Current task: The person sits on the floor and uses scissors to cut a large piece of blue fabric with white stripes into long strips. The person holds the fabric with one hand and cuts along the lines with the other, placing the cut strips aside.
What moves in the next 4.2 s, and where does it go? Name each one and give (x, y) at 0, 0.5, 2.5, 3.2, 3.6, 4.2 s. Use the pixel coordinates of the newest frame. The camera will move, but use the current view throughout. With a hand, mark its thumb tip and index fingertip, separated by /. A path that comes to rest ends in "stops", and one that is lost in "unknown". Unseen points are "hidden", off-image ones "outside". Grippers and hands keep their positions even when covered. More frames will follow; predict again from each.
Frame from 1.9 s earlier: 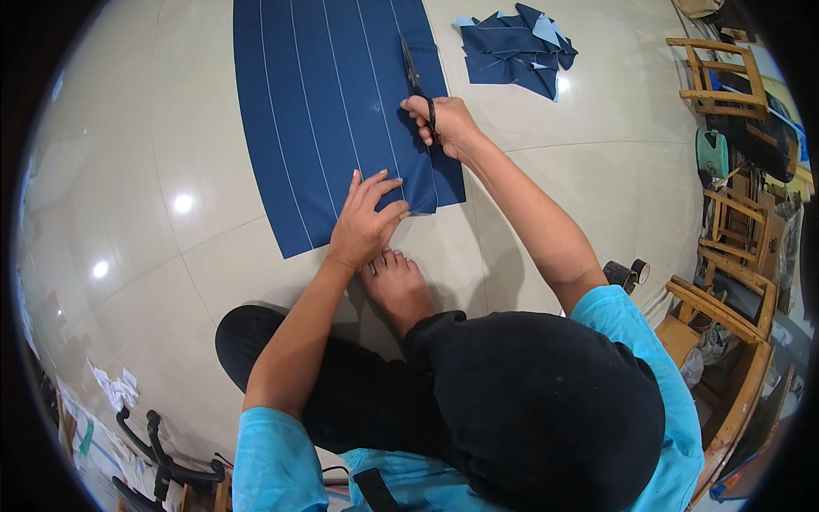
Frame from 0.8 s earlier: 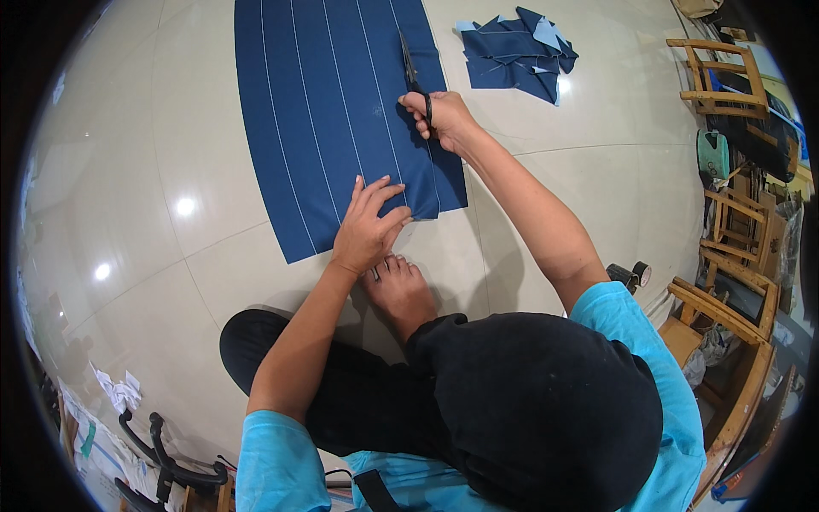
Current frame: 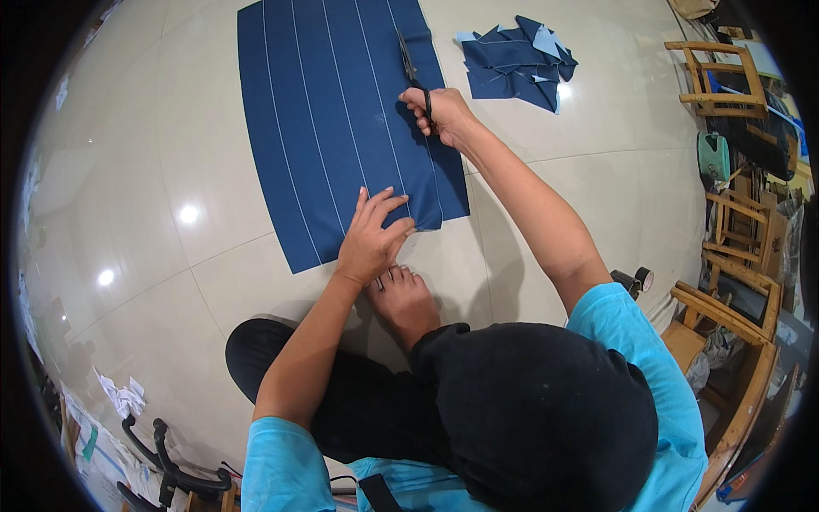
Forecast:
black-handled scissors: (412, 77) (411, 76) (409, 62) (408, 58) (406, 50) (406, 46)
right hand: (399, 96)/(411, 106) (399, 96)/(412, 105) (395, 78)/(407, 88) (394, 78)/(406, 85) (392, 65)/(404, 76) (391, 60)/(405, 70)

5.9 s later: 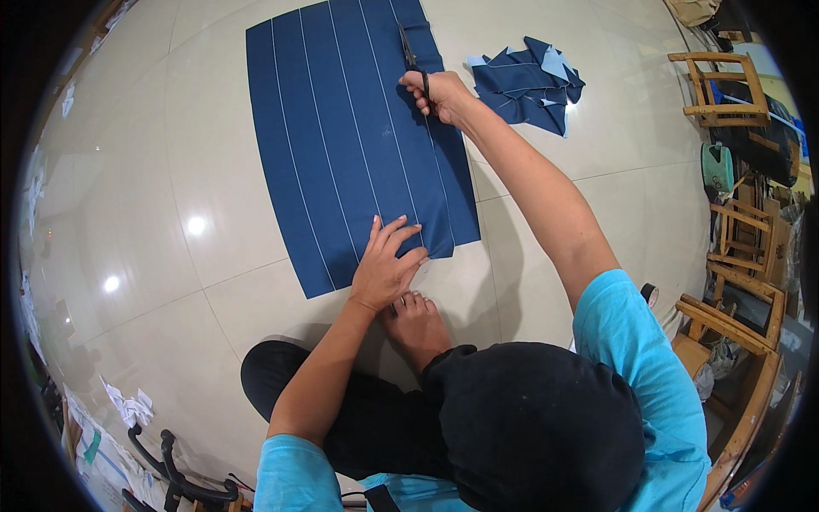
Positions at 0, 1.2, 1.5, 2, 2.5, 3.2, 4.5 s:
black-handled scissors: (413, 63) (412, 54) (413, 55) (409, 46) (408, 45) (406, 41) (402, 35)
right hand: (398, 80)/(409, 87) (397, 72)/(410, 79) (396, 72)/(410, 78) (393, 62)/(407, 71) (392, 61)/(405, 69) (391, 57)/(405, 66) (388, 51)/(402, 60)

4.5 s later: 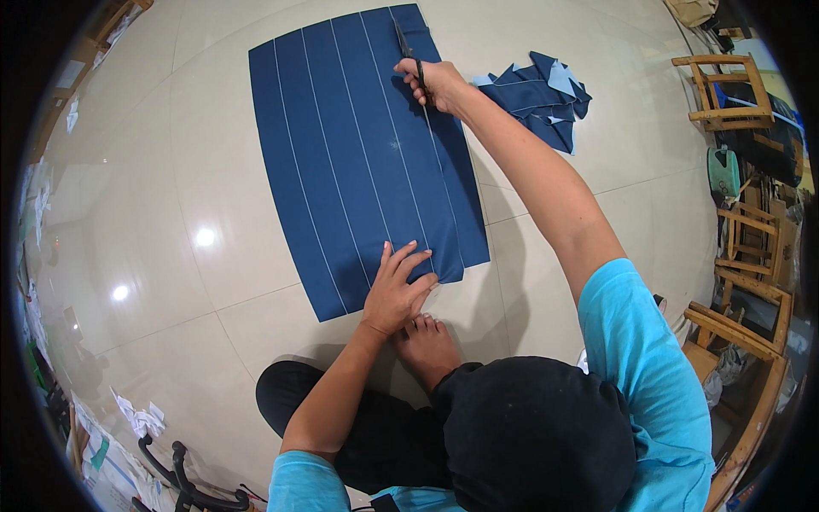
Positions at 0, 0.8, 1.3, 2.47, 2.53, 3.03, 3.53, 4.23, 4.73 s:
black-handled scissors: (408, 54) (408, 47) (409, 42) (407, 36) stops
right hand: (395, 70)/(409, 79) (393, 64)/(406, 71) (392, 58)/(406, 68) (390, 51)/(404, 59) (390, 50)/(404, 58) (391, 50)/(404, 56) stops

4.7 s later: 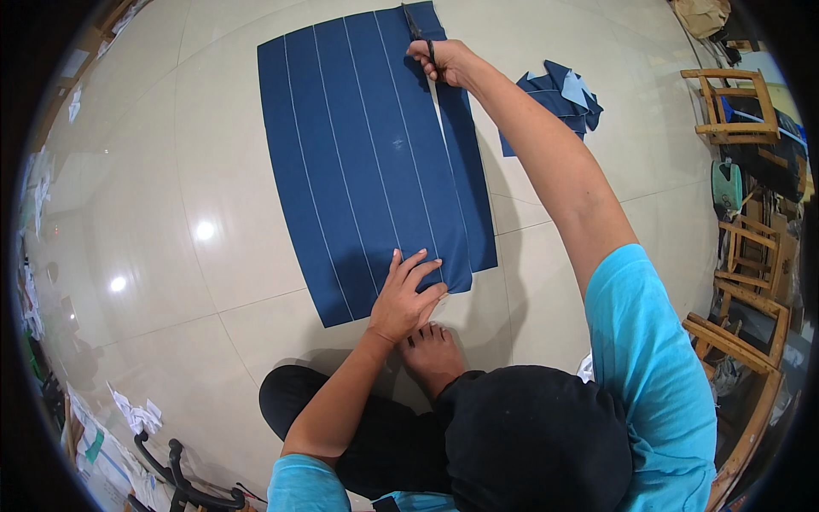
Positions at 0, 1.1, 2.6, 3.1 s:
black-handled scissors: (418, 33) (626, 18) (412, 76) (486, 263)
large blue fabric with white stripes: (362, 159) (370, 162) (395, 150) (393, 167)
long blue fabric strip: (461, 134) (571, 49) (557, 56) (557, 56)
left hand: (440, 297)/(441, 290) (413, 264)/(407, 233) (420, 257)/(395, 213) (434, 298)/(432, 277)
right hand: (402, 49)/(414, 55) (618, 40)/(624, 38) (416, 104)/(441, 82) (471, 291)/(489, 303)

